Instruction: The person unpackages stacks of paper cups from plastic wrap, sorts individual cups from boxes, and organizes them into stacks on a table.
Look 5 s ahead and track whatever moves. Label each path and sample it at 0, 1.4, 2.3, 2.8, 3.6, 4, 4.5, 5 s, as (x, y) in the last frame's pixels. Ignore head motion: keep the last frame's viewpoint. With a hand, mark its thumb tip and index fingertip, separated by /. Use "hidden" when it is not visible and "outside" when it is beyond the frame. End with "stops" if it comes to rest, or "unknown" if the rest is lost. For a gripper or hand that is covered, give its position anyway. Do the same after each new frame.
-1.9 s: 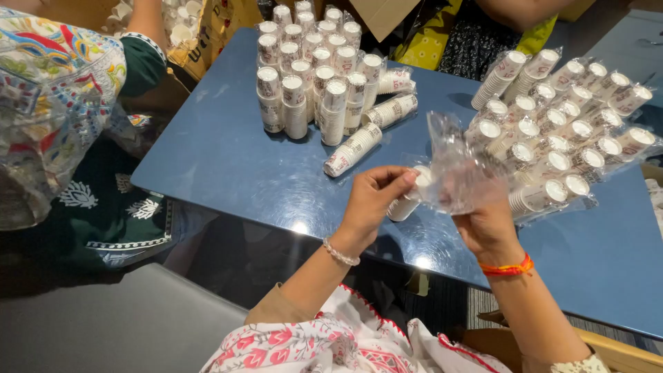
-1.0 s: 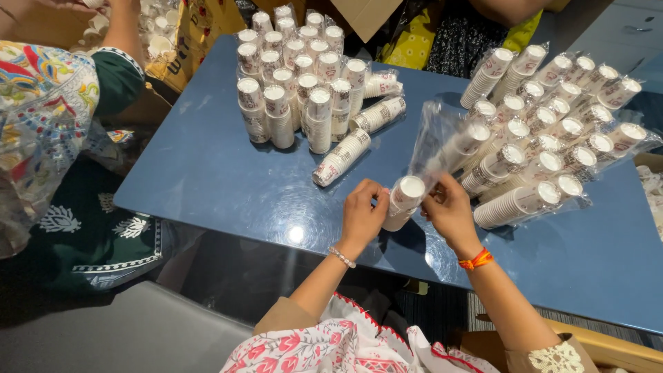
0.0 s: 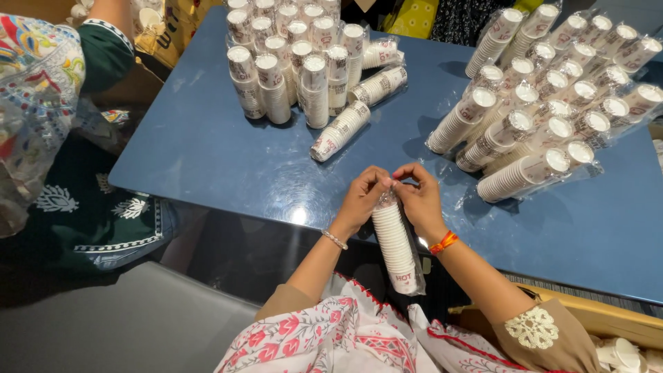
tall stack of paper cups: (395, 245) (426, 186) (476, 147) stops
clear plastic sleeve: (399, 242) (430, 184) (476, 147) stops
stack of white paper cups: hidden hidden hidden hidden hidden (540, 230) (433, 197) (457, 214)
white printed paper cup: hidden hidden hidden hidden outside (637, 272) (453, 193) hidden
left hand: (385, 179)/(390, 189) (437, 201)/(433, 173) outside outside/(631, 352) outside/(645, 353) (564, 250)/(555, 211) (434, 220)/(426, 196) (449, 230)/(439, 209)
right hand: (393, 182)/(395, 178) (441, 185)/(432, 173) outside outside outside (601, 281)/(620, 257) (439, 206)/(454, 180) (453, 224)/(458, 194)

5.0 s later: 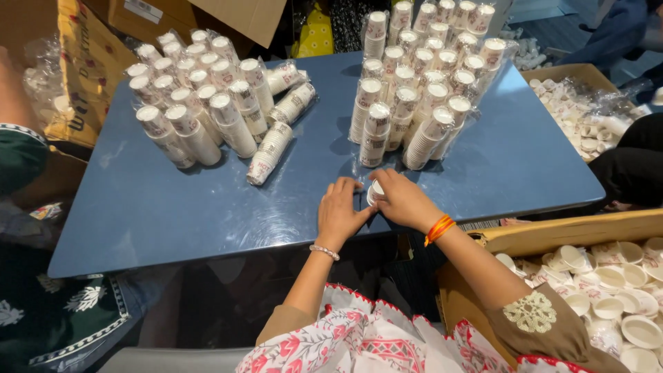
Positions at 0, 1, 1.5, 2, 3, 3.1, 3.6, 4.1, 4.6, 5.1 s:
white printed paper cup: hidden hidden hidden (546, 194) (477, 199) (477, 199) (500, 207) hidden hidden hidden
white printed paper cup: hidden hidden hidden (520, 217) (438, 186) stops
short stack of paper cups: hidden hidden hidden hidden hidden hidden hidden (525, 297) (579, 273) (412, 167)
left hand: (375, 210)/(361, 195) (381, 212)/(367, 185) (381, 210)/(366, 185) (381, 212)/(366, 185) (397, 214)/(372, 172) (434, 245)/(456, 235) (458, 239)/(497, 229) (463, 225)/(473, 218) (395, 180)/(379, 170) (386, 196)/(370, 157)
right hand: (376, 204)/(370, 177) (486, 299)/(491, 268) (497, 292)/(512, 264) (529, 221)/(547, 176) (536, 245)/(534, 246) (552, 298)/(542, 293) (526, 328)/(504, 296) (522, 314)/(535, 286) (561, 289)/(591, 267) (402, 185)/(408, 151)

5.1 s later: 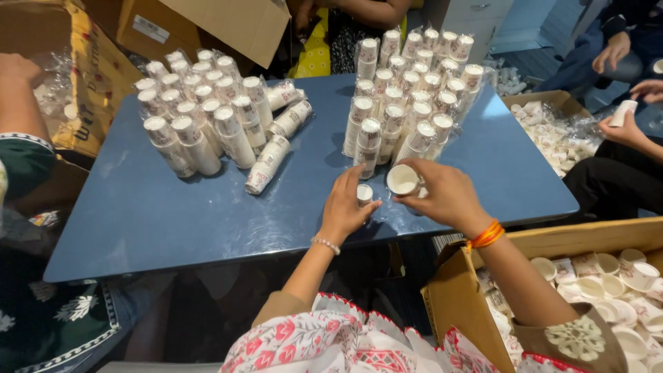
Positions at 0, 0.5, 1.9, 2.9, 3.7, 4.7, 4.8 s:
stack of white paper cups: (364, 195) (365, 204) (373, 204) (369, 198) stops
white printed paper cup: (430, 200) (430, 200) (430, 200) hidden (412, 205) (395, 174) (383, 182)
short stack of paper cups: (405, 181) (342, 179) hidden hidden hidden hidden hidden
left hand: (380, 209)/(365, 170) (348, 176)/(335, 165) (384, 219)/(373, 184) (386, 211)/(369, 187) (386, 214)/(384, 186) (391, 204)/(375, 182) (391, 206)/(374, 179)
right hand: (395, 198)/(401, 166) (376, 192)/(380, 166) (369, 199)/(364, 178) (416, 204)/(422, 193) (412, 187)/(399, 183) (394, 183)/(400, 153) (382, 194)/(382, 169)

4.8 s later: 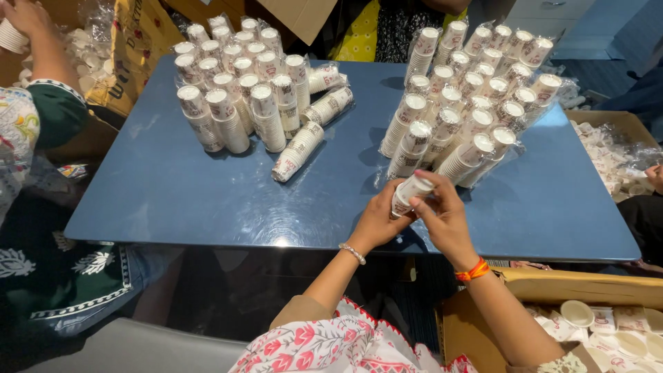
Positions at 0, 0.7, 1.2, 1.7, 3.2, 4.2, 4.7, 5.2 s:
stack of white paper cups: (401, 202) (402, 198) (398, 197) (400, 197) (398, 196) (385, 195) (370, 193) (370, 192)
small bunch of paper cups: hidden hidden hidden hidden hidden (456, 199) (389, 174) (398, 171)
left hand: (420, 214)/(405, 182) (419, 217)/(404, 179) (416, 215)/(401, 179) (416, 214)/(399, 179) (414, 214)/(399, 180) (399, 215)/(385, 195) (387, 211)/(376, 189) (384, 207)/(372, 183)
right hand: (413, 202)/(417, 174) (546, 359)/(543, 313) (517, 354)/(514, 307) (492, 326)/(501, 316) (499, 318)/(488, 315) (435, 226)/(446, 212) (388, 201)/(388, 190) (388, 186)/(393, 175)

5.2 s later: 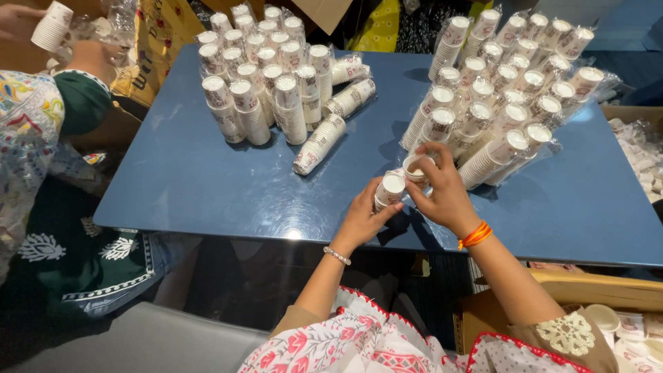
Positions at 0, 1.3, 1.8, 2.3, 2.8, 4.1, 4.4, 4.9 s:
stack of white paper cups: (388, 191) (382, 190) (389, 192) (382, 188) (391, 199) (403, 190) stops
small bunch of paper cups: (418, 170) (406, 181) (411, 166) (409, 176) (407, 186) hidden hidden hidden
left hand: (402, 207)/(391, 181) (397, 209)/(385, 180) (401, 211)/(387, 180) (397, 204)/(380, 172) (404, 216)/(397, 177) (610, 365)/(644, 342) (604, 362)/(629, 333) (598, 363)/(617, 340)
right hand: (407, 186)/(414, 174) (406, 210)/(408, 197) (414, 171)/(425, 160) (396, 197)/(388, 174) (399, 197)/(401, 174) (604, 336)/(645, 314) (598, 327)/(630, 306) (605, 321)/(624, 308)

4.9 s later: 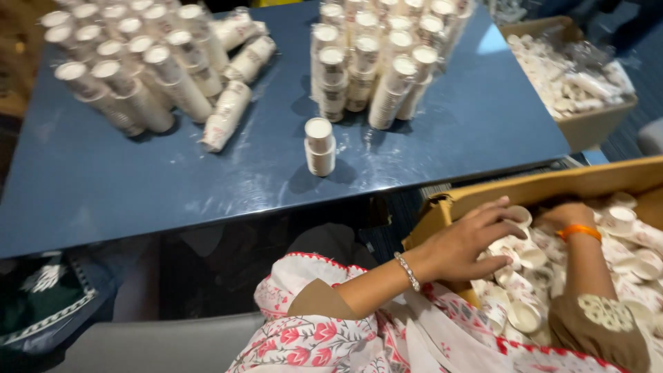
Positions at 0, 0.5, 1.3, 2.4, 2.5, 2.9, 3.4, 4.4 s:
stack of white paper cups: (320, 147) (320, 147) (321, 132) (320, 144) (320, 147) (318, 145) (312, 143) (314, 138)
small bunch of nested paper cups: hidden (550, 192) (363, 104) hidden hidden hidden hidden hidden
left hand: (505, 262)/(517, 237) (381, 207)/(383, 186) (339, 139)/(322, 114) (334, 167)/(307, 131) (332, 167)/(303, 131) (331, 168)/(302, 132) (326, 165)/(300, 131) (330, 158)/(301, 124)
right hand: (530, 224)/(544, 208) (539, 210)/(531, 177) (354, 102)/(378, 74) (345, 176)/(343, 148) (388, 164)/(391, 155) (478, 253)/(482, 231) (472, 248)/(476, 235) (472, 232)/(485, 232)

